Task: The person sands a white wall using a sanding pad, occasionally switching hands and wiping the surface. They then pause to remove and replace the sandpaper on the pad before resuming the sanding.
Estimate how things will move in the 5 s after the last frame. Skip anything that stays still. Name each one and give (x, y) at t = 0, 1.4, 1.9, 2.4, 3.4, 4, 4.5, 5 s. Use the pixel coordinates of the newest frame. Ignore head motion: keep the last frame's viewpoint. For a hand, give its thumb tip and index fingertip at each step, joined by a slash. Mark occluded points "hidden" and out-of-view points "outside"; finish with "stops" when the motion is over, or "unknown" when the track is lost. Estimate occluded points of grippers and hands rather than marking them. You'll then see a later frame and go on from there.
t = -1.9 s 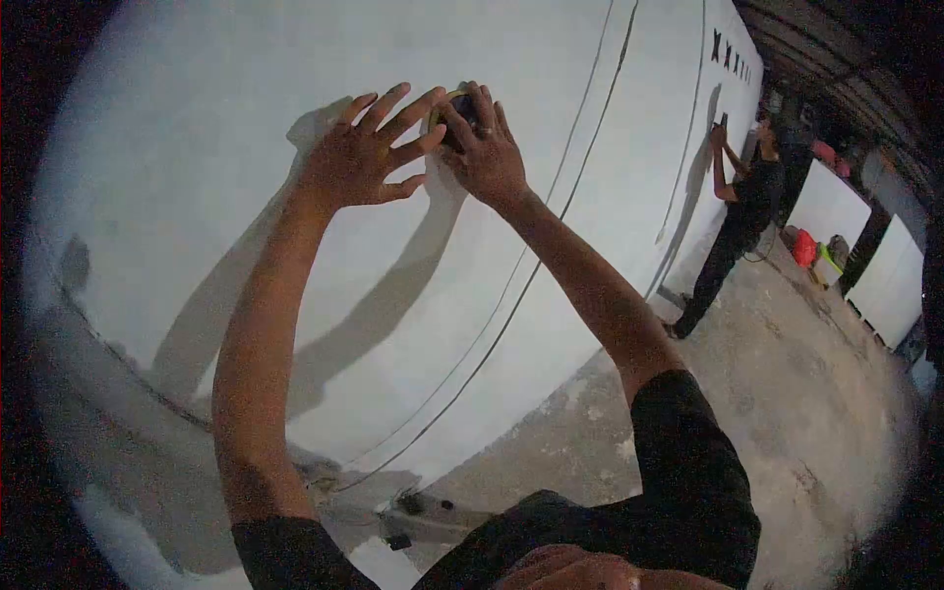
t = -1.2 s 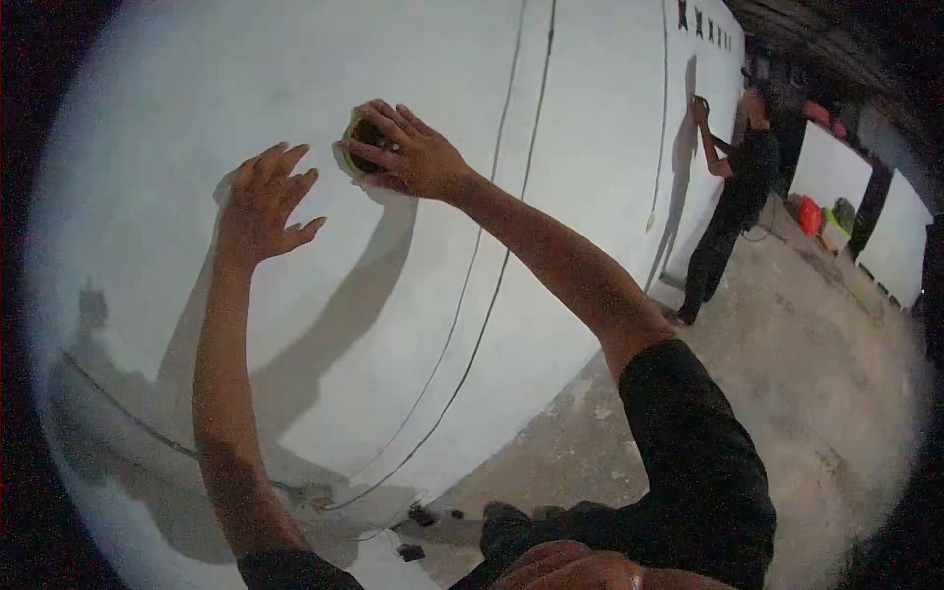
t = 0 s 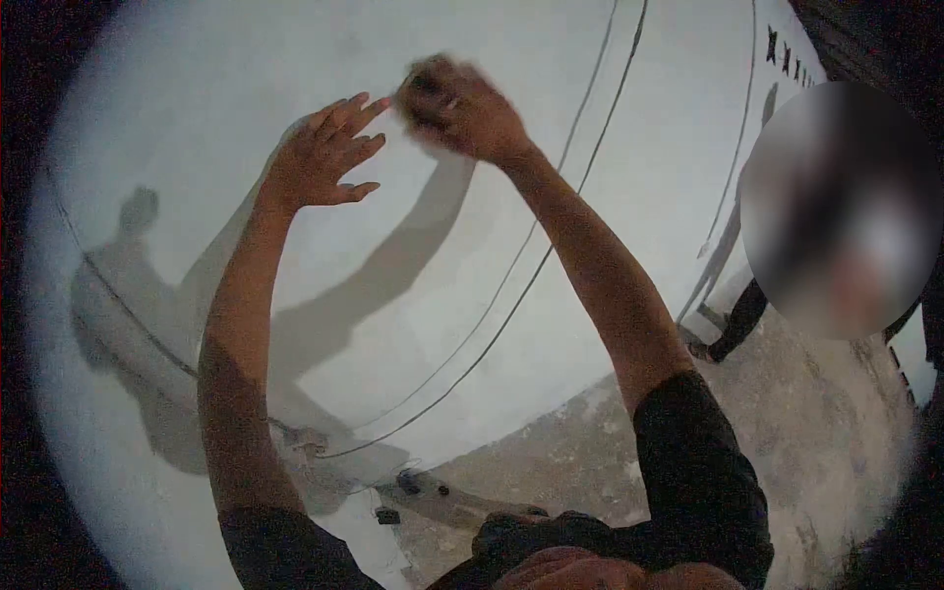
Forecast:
round black and yellow sanding pad: (429, 93) (405, 58) (528, 33) (506, 51) (558, 58) (504, 39) (526, 54) (542, 101)
left hand: (367, 183)/(375, 136) (342, 172)/(365, 109) (355, 168)/(363, 99) (357, 173)/(362, 109) (358, 182)/(364, 121) stops
right hand: (425, 122)/(420, 89) (400, 103)/(385, 66) (470, 46)/(489, 16) (491, 59)/(506, 32) (513, 66)/(541, 37) (476, 57)/(498, 21) (475, 82)/(505, 38) (498, 122)/(526, 87)

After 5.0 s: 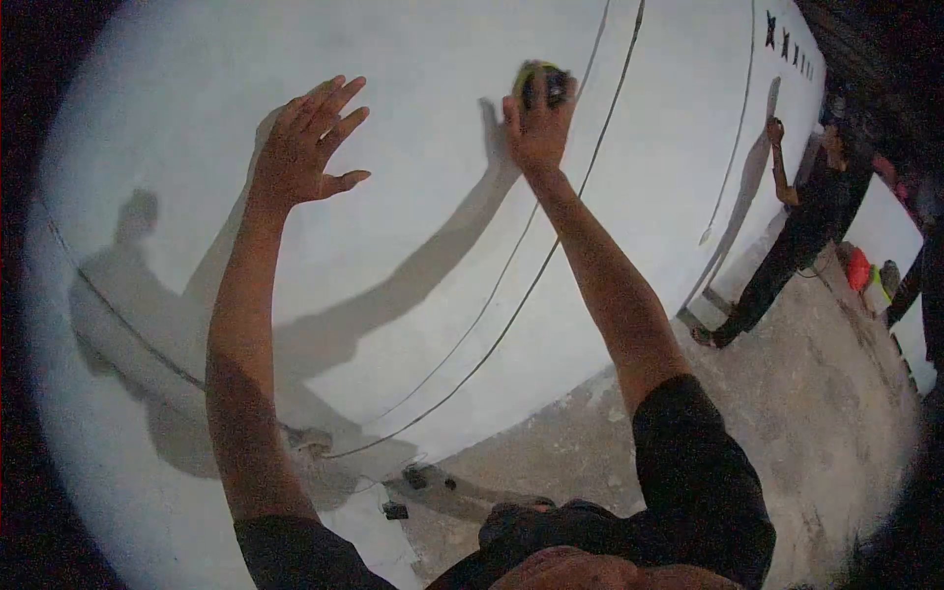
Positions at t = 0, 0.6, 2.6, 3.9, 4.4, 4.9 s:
round black and yellow sanding pad: (541, 87) (442, 249) (693, 406) (644, 465) (643, 483) (539, 480)
left hand: (359, 167)/(363, 109) (356, 169)/(364, 109) (381, 158)/(392, 96) (375, 160)/(398, 101) (451, 279)/(451, 186) (559, 479)/(560, 433)
right hand: (496, 109)/(524, 73) (447, 272)/(424, 249) (690, 397)/(695, 391) (640, 456)/(642, 455) (641, 475)/(641, 469) (530, 484)/(538, 470)

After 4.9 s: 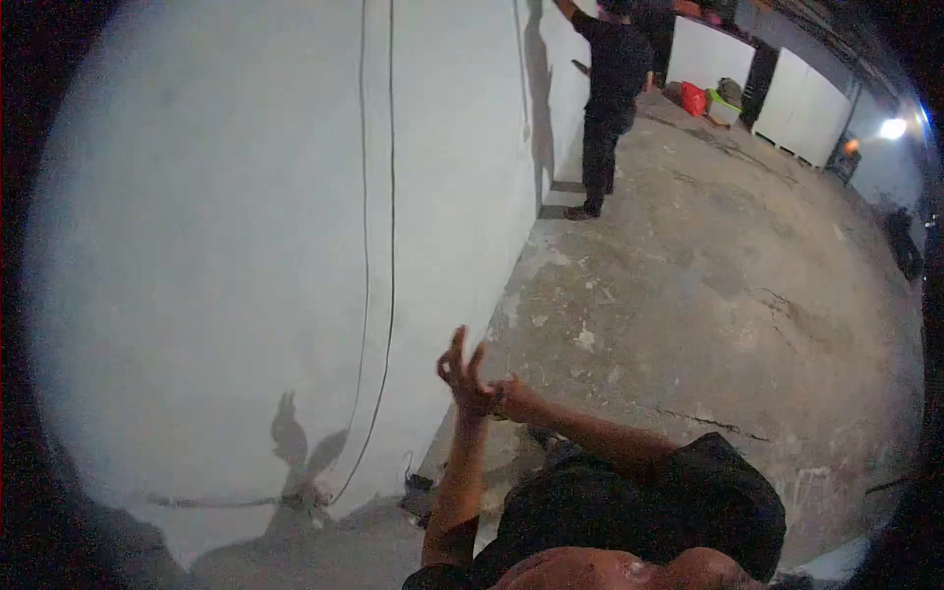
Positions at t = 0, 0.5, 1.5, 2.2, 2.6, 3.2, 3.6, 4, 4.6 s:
round black and yellow sanding pad: (500, 400) (467, 425) (568, 350) (425, 180) (389, 184) (390, 176) (392, 167) (394, 170) (392, 163)
long dark electrical cable: (394, 258) (394, 258) (394, 258) (394, 258) (391, 204) (377, 195) (354, 190) (357, 205) (354, 186)
left hand: (503, 376)/(475, 339) (507, 419)/(481, 372) (456, 273)/(434, 251) (433, 273)/(412, 252) (394, 269)/(378, 253) (384, 251)/(372, 228) (373, 252)/(360, 228) (376, 256)/(366, 234) (372, 248)/(368, 234)
right hand: (495, 408)/(493, 393) (470, 435)/(459, 422) (563, 347)/(559, 347) (434, 175)/(430, 172) (382, 198)/(400, 173) (383, 185)/(400, 161) (383, 169)/(402, 155) (385, 177)/(403, 158) (383, 173)/(404, 150)

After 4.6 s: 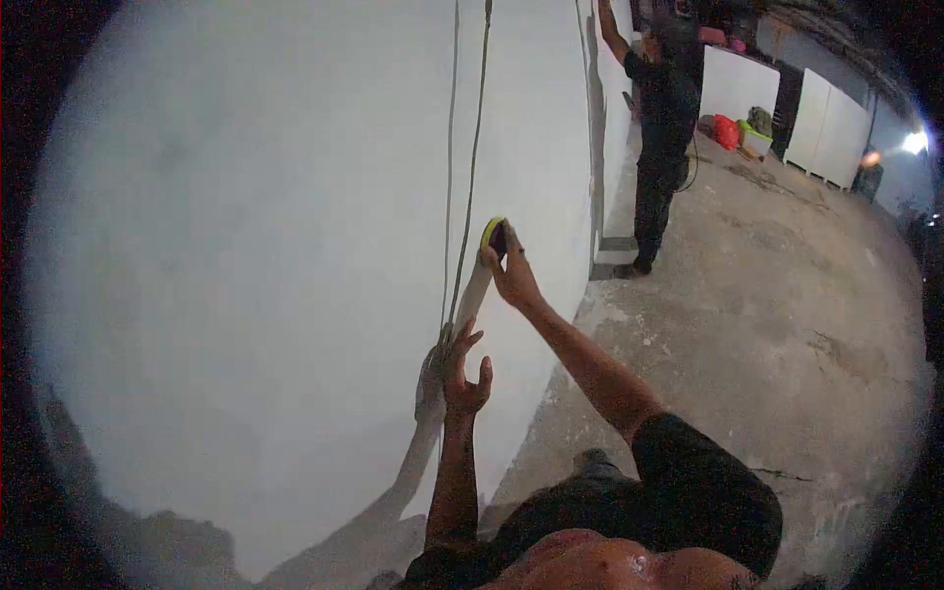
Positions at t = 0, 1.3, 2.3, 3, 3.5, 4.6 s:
round black and yellow sanding pad: (496, 237) (501, 247) (502, 239) (504, 206) (508, 176) (488, 144)
long dark electrical cable: (459, 273) (469, 275) (511, 295) (507, 241) stops
left hand: (485, 355)/(479, 336) (497, 352)/(488, 325) (508, 349)/(500, 331) (517, 254)/(520, 228) (475, 213)/(480, 195) (470, 247)/(472, 205)
right hand: (486, 251)/(508, 221) (491, 261)/(515, 228) (496, 237)/(500, 230) (493, 222)/(509, 188) (498, 183)/(518, 159) (478, 149)/(490, 114)

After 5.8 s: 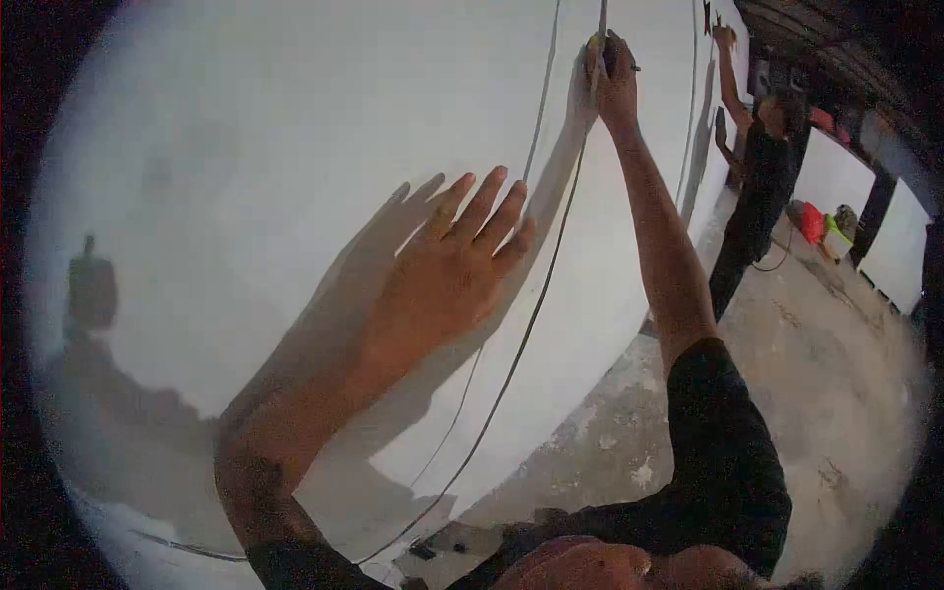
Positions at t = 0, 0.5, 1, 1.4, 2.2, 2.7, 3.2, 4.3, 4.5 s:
round black and yellow sanding pad: (605, 58) (591, 74) (587, 80) (602, 57) (606, 44) (588, 18) (590, 21) (598, 129) (607, 144)
left hand: (491, 293)/(522, 229) (489, 313)/(507, 267) (478, 325)/(500, 277) (479, 322)/(507, 262) (493, 300)/(521, 229) (481, 308)/(510, 238) (476, 317)/(504, 242) (490, 364)/(514, 270) (491, 400)/(517, 312)
right hand: (580, 67)/(591, 42) (576, 84)/(579, 58) (569, 95)/(594, 60) (589, 60)/(606, 34) (584, 49)/(618, 19) (562, 38)/outside (565, 40)/outside (579, 143)/(596, 112) (593, 167)/(625, 140)

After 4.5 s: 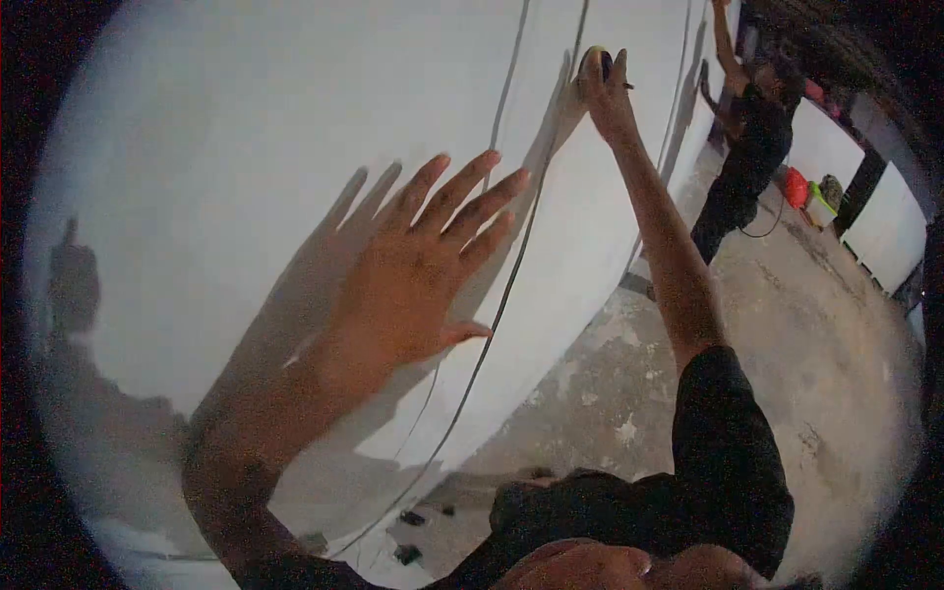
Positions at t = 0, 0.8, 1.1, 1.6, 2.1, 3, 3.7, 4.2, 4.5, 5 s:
round black and yellow sanding pad: (599, 66) (562, 184) (549, 203) (561, 202) (525, 227) (545, 195) (546, 192) (541, 201) (529, 213) (544, 204)
right hand: (583, 90)/(619, 63) (552, 186)/(578, 166) (555, 192)/(574, 185) (542, 210)/(563, 184) (519, 228)/(550, 207) (531, 199)/(567, 178) (538, 196)/(566, 171) (527, 202)/(567, 184) (524, 215)/(548, 195) (535, 200)/(568, 189)

